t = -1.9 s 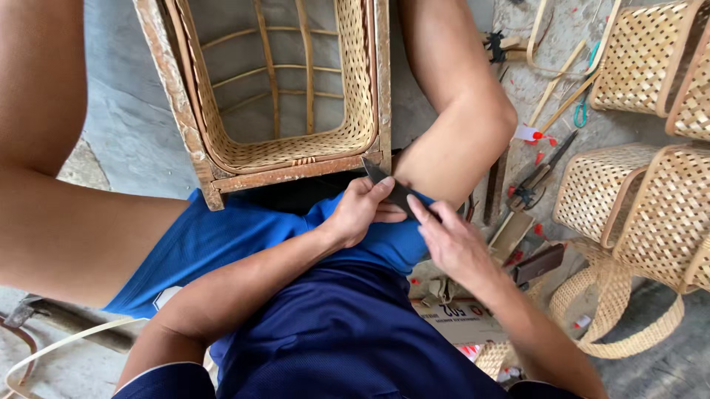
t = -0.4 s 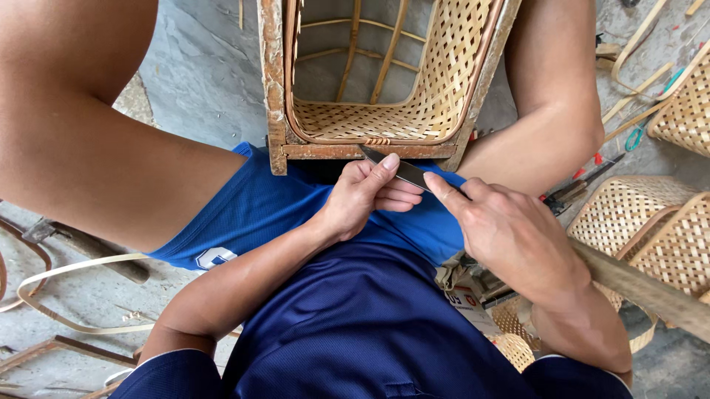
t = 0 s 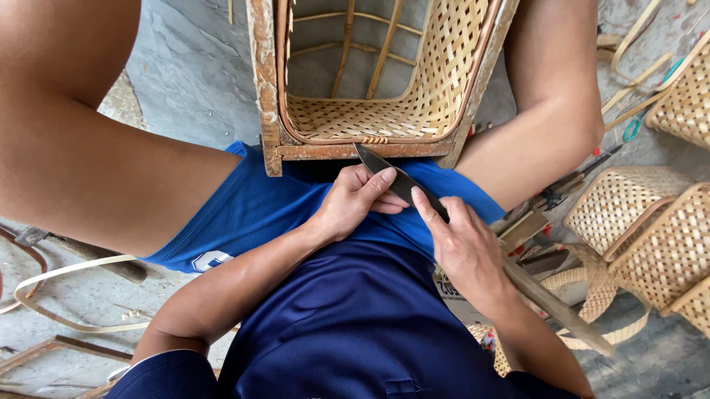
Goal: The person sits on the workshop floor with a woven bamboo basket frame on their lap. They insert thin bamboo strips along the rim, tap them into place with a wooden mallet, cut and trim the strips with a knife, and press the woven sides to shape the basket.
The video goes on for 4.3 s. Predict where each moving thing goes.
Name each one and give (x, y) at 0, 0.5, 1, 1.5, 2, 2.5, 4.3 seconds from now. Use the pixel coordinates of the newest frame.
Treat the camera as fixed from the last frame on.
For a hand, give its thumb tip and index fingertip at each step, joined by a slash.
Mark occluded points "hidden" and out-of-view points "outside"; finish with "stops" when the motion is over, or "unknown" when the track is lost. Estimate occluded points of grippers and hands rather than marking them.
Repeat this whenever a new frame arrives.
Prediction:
long knife with dark blade and wooden handle: (472, 236) (465, 241) (441, 239) (579, 199) hidden outside outside
woven bamboo basket in wooden frame: (372, 55) (372, 55) (372, 55) (372, 55) (372, 55) (372, 55) outside
left hand: (389, 172)/(404, 184) (357, 167)/(376, 178) (351, 174)/(342, 182) (397, 150)/(396, 135) outside outside outside
right hand: (439, 225)/(415, 189) (425, 229)/(393, 187) (398, 212)/(376, 179) (466, 203)/(455, 168) (445, 26)/outside (442, 40)/outside (426, 44)/outside

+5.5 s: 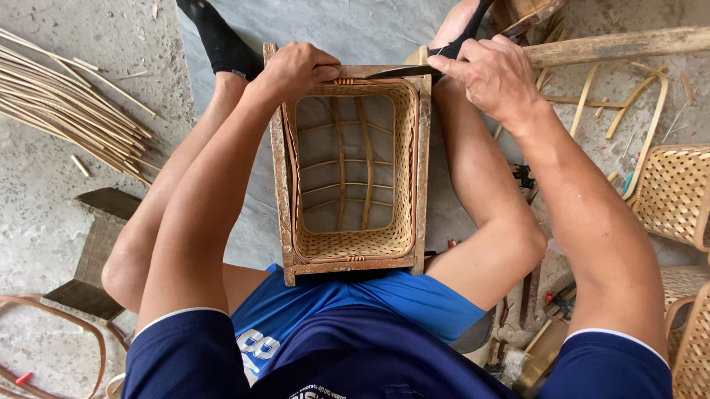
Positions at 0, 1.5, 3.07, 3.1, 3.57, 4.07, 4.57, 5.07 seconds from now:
long knife with dark blade and wooden handle: (532, 57) (552, 142) (110, 160) (110, 162) (127, 168) (295, 203) (435, 233) (553, 258)
woven bamboo basket in wooden frame: (351, 166) (351, 165) (352, 190) stops
left hand: (346, 68)/(344, 60) (280, 97)/(274, 87) (243, 140)/(245, 127) stops
right hand: (457, 58)/(430, 65) (549, 138)/(548, 118) (390, 166)/(398, 143) (391, 167)/(398, 144) (395, 166)/(401, 145) (396, 164)/(403, 148) (448, 231)/(453, 216) (553, 222)/(568, 209)

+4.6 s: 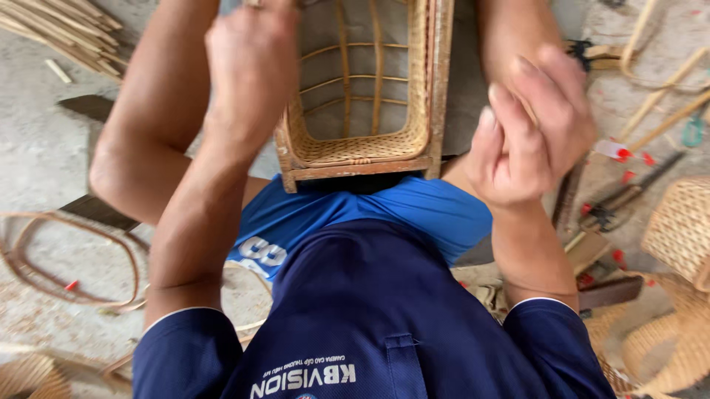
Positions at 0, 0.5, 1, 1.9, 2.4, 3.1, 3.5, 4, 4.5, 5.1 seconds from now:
long knife with dark blade and wooden handle: (454, 122) (610, 153) hidden hidden hidden hidden (567, 65) (567, 65) (567, 65) hidden
woven bamboo basket in wooden frame: (361, 72) (361, 72) (340, 52) (354, 65) (365, 77) (353, 61) (346, 62) (347, 62) (341, 57) (327, 63)
left hand: (286, 22)/(288, 19) (443, 27)/outside (425, 33)/(429, 5) (435, 36)/(438, 9) (439, 43)/(441, 17) (291, 80)/(280, 53) (272, 38)/(249, 42) (266, 34)/(243, 37) (274, 36)/(255, 36) (272, 24)/(254, 21)
right hand: (480, 95)/(489, 67) (623, 103)/(649, 83) (629, 75)/(632, 76) (432, 28)/(455, 40) (438, 34)/(460, 50) (354, 48)/(368, 10) (256, 116)/(265, 56) (268, 129)/(271, 70) (373, 97)/(367, 92) (524, 376)/(499, 349)

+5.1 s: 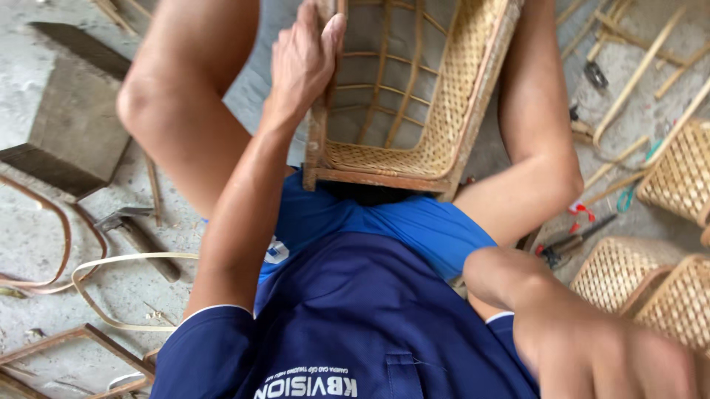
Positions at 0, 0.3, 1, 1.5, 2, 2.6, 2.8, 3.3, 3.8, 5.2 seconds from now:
long thin pale bamboo strip: hidden hidden hidden hidden outside outside outside outside hidden (314, 75)
woven bamboo basket in wooden frame: (399, 78) (410, 61) (410, 61) (408, 36) (398, 53) stops
left hand: (332, 19)/(309, 10) (315, 30)/(323, 26) (433, 86)/(430, 60) outside outside outside outside outside unknown
right hand: outside/(625, 374) (599, 113)/(567, 132) (520, 90)/(521, 79) (471, 64)/(521, 27) (442, 25)/outside (345, 38)/(341, 10) (364, 45)/(358, 22) (670, 73)/(619, 71) (547, 38)/(514, 3) (572, 88)/(567, 74)

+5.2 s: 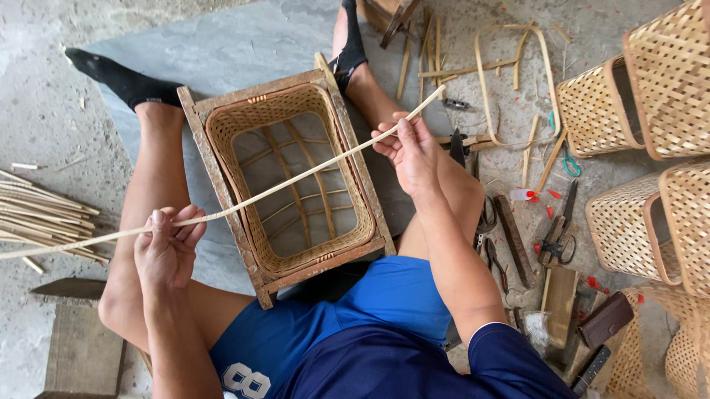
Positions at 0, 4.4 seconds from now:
long thin pale bamboo strip: (227, 212) (317, 252)
left hand: (155, 214)/(172, 210) (265, 129)/(269, 118)

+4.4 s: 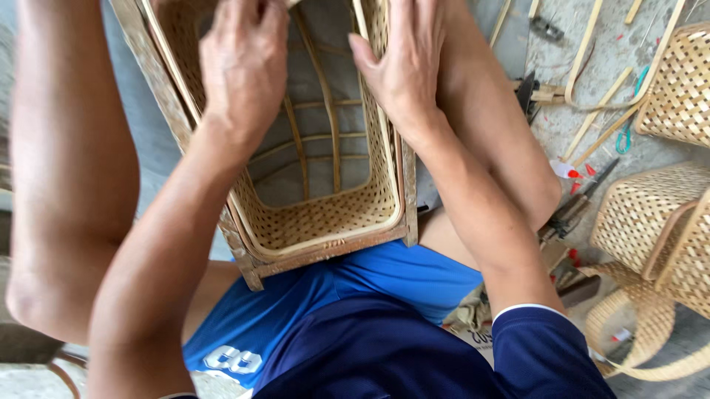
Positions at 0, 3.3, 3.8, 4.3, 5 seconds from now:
long thin pale bamboo strip: (322, 241) (369, 222) (383, 219) (329, 237) (325, 240)

